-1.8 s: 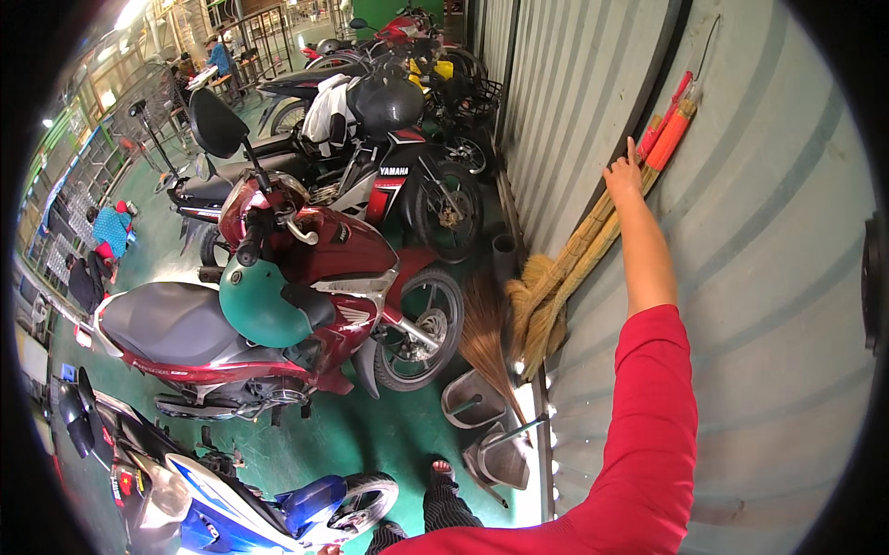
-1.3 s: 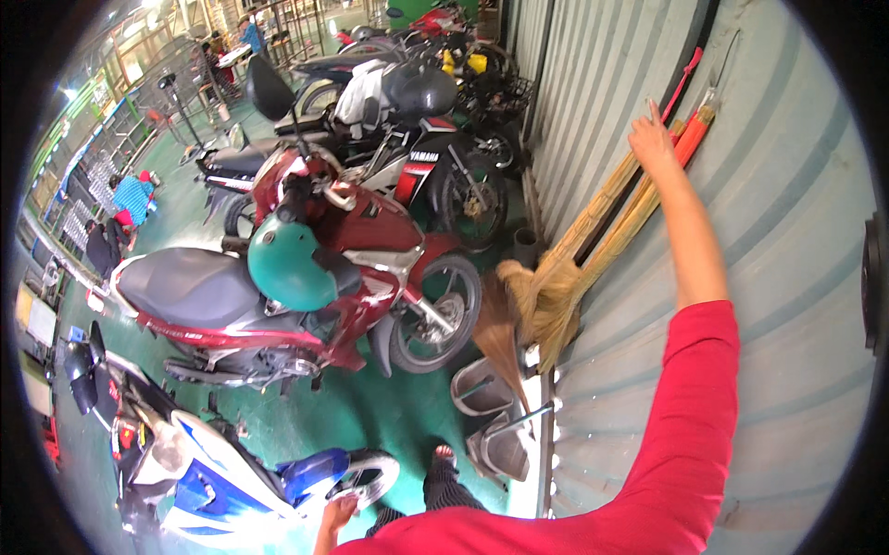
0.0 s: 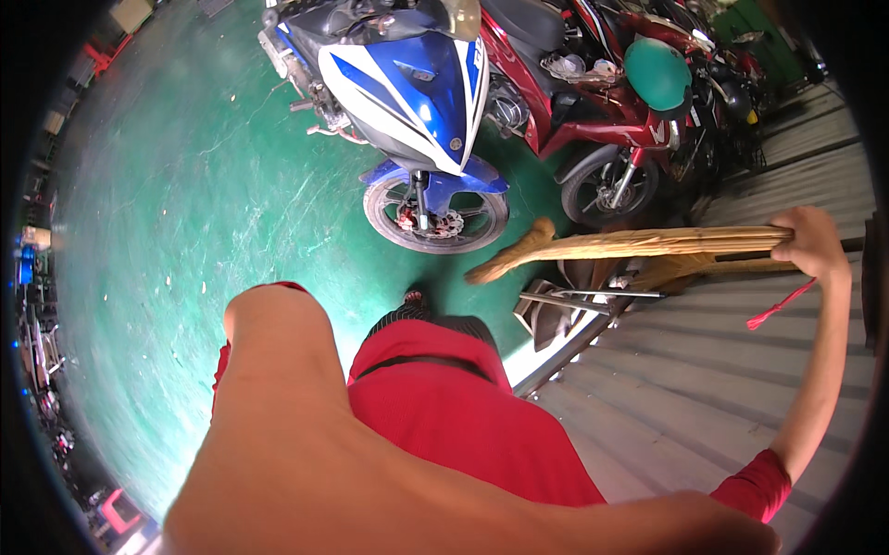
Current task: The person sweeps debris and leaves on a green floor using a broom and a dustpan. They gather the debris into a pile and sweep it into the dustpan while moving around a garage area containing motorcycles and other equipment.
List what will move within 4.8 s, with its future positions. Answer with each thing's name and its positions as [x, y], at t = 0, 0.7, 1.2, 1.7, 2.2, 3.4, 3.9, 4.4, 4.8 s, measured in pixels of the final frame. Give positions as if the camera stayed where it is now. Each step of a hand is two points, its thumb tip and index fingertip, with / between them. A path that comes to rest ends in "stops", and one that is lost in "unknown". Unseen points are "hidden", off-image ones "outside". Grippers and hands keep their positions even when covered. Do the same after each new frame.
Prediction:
straw broom with red loop: [625, 244] [442, 342] [256, 334] [191, 319] [207, 322] [151, 310] [119, 325] [107, 307] [91, 299]
left hand: outside outside [245, 356]/[275, 351] [180, 311]/[191, 306] [197, 325]/[209, 328] [152, 363]/[159, 363] [127, 367]/[132, 368] [100, 364]/[104, 365] [109, 372]/[112, 372]
right hand: [782, 253]/[780, 227] [571, 357]/[576, 339] [289, 357]/[295, 343] [230, 318]/[218, 294] [174, 270]/[182, 277] [121, 290]/[125, 289] [91, 306]/[95, 308] [84, 300]/[85, 298] [71, 306]/[73, 304]

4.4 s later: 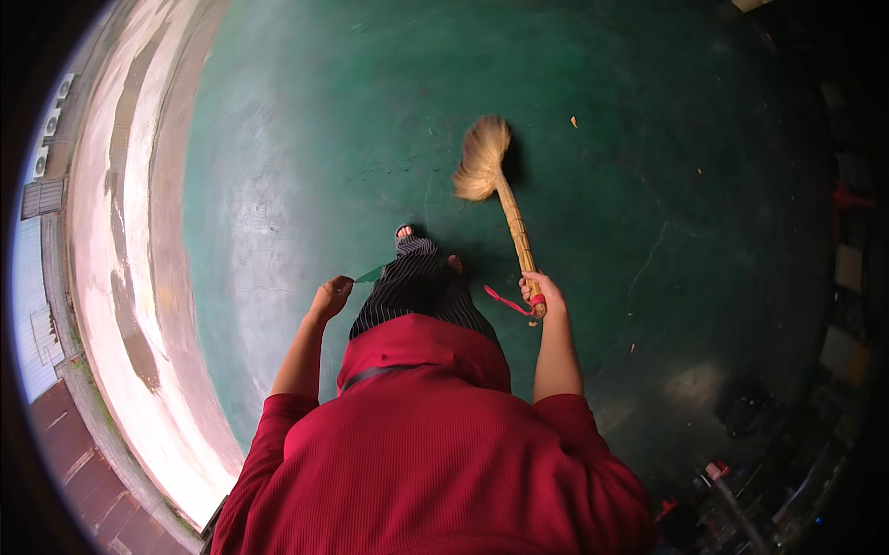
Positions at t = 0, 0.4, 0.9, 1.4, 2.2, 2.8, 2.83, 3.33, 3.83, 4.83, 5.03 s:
straw broom with red loop: [511, 211] [574, 155] [577, 75] [653, 12] outside outside outside outside outside outside outside
left hand: [349, 285]/[349, 282] [345, 254]/[346, 258] [451, 11]/[453, 15] [461, 21]/[457, 28] outside outside outside outside outside outside outside
right hand: [520, 273]/[523, 271] [555, 213]/[561, 204] [588, 123]/[588, 128] [654, 34]/[647, 32] outside outside outside outside outside outside outside

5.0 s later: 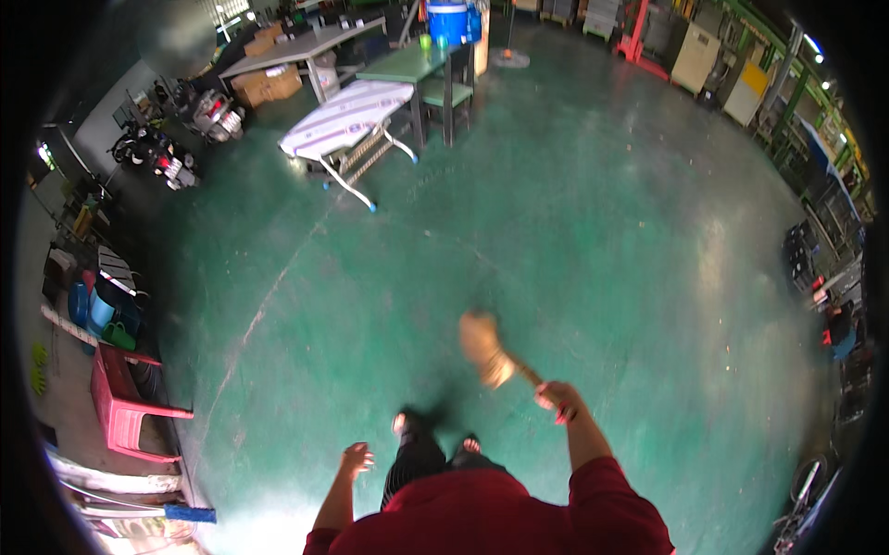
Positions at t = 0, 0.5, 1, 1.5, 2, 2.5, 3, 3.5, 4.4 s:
straw broom with red loop: [514, 362] [524, 278] [497, 240] [625, 206] [636, 216] [625, 158] [656, 173] [687, 207] [705, 192]
left hand: [367, 449]/[368, 448] [339, 395]/[339, 402] [413, 202]/[414, 204] [487, 205]/[484, 209] [497, 187]/[493, 193] [537, 127]/[536, 131] [557, 139]/[555, 144] [613, 151]/[611, 155] [660, 145]/[658, 148]
right hand: [543, 387]/[540, 394] [526, 315]/[522, 317] [520, 265]/[516, 264] [625, 228]/[631, 228] [643, 230]/[646, 236] [627, 168]/[629, 176] [660, 183]/[660, 188] [686, 221]/[692, 229] [692, 182]/[692, 188]

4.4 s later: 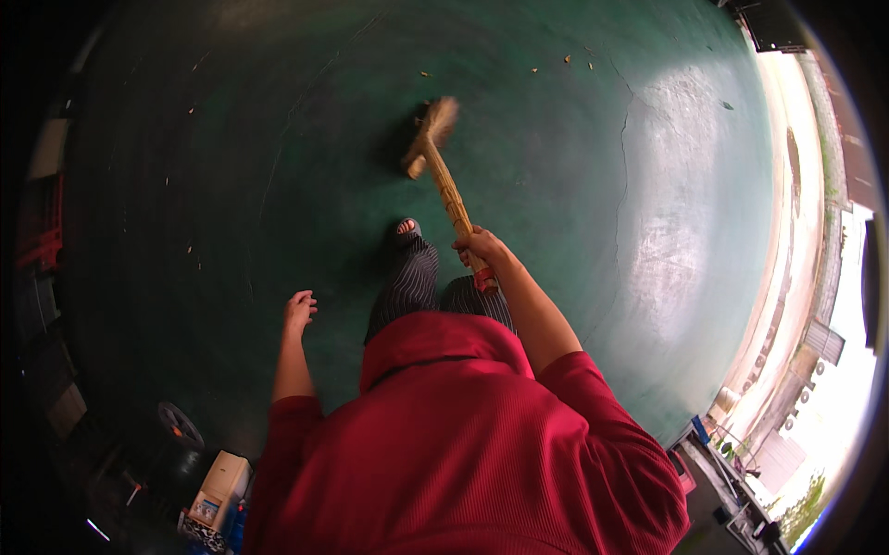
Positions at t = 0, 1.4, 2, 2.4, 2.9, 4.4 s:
straw broom with red loop: [446, 185] [594, 78] [688, 102] outside [698, 42] outside
left hand: [309, 296]/[312, 292] [487, 99]/[487, 99] [500, 50]/[496, 54] outside outside outside
right hand: [457, 246]/[462, 238] [639, 161]/[633, 138] [674, 112]/[673, 117] [612, 29]/[603, 22] [728, 95]/[724, 80] outside

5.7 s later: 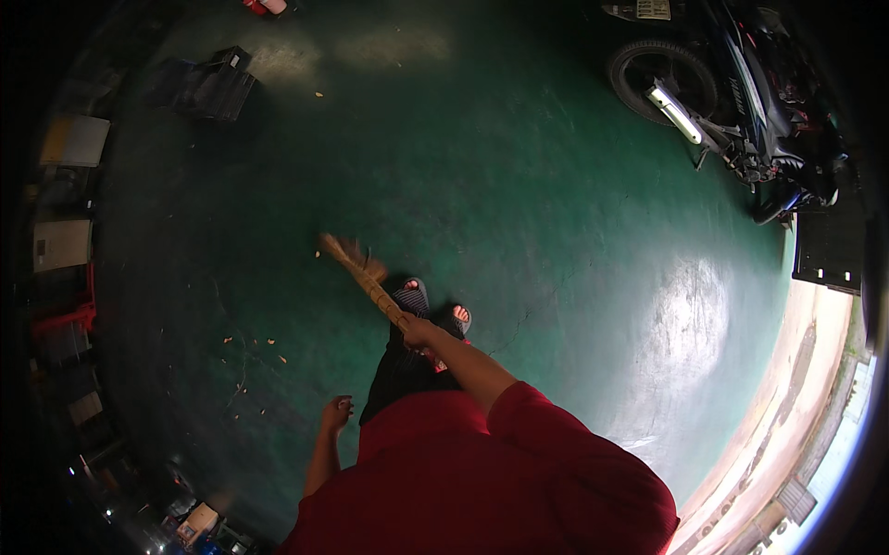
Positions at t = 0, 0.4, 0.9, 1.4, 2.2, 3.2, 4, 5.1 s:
straw broom with red loop: [375, 291] [417, 214] [673, 246] [751, 285] [804, 295] [819, 298] [822, 280] [824, 278]
gray long-handled dustpan: hidden hidden hidden hidden [791, 182] [791, 182] [791, 182] [821, 203]
left hand: [348, 401]/[350, 399] [353, 323]/[355, 322] [513, 110]/[513, 111] [673, 180]/[666, 182] [799, 234]/[797, 236] [827, 233]/[825, 233] [821, 191]/[818, 182] [850, 200]/[847, 196]
right hand: [409, 341]/[403, 319] [504, 268]/[496, 240] [634, 317]/[638, 322] [730, 310]/[728, 317] [793, 309]/[792, 312] [820, 305]/[819, 302] [825, 288]/[824, 286] [827, 284]/[825, 282]

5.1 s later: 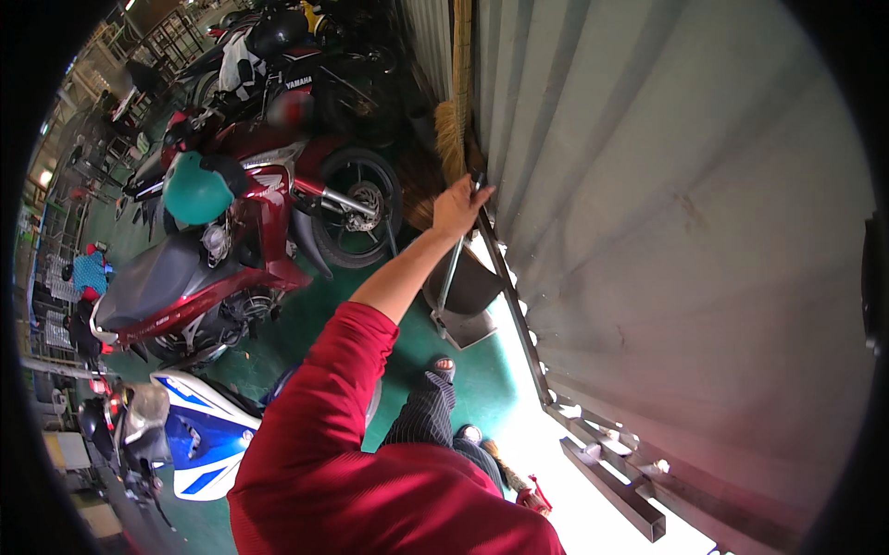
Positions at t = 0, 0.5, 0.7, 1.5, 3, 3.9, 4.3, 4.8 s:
straw broom with red loop: [511, 479] [461, 520] [445, 531] outside [146, 519] [104, 433] [99, 377] [93, 314]
gray long-handled dustpan: [460, 277] [410, 326] [356, 405] outside outside [118, 456] [103, 396] [104, 336]
left hand: [491, 189]/[471, 195] [183, 390]/[219, 387] outside unknown
right hand: [539, 478]/[530, 477] [544, 470]/[536, 473] [532, 471]/[525, 475] outside [155, 528]/[157, 528] [111, 455]/[113, 450] [103, 403]/[105, 395] [94, 345]/[96, 336]

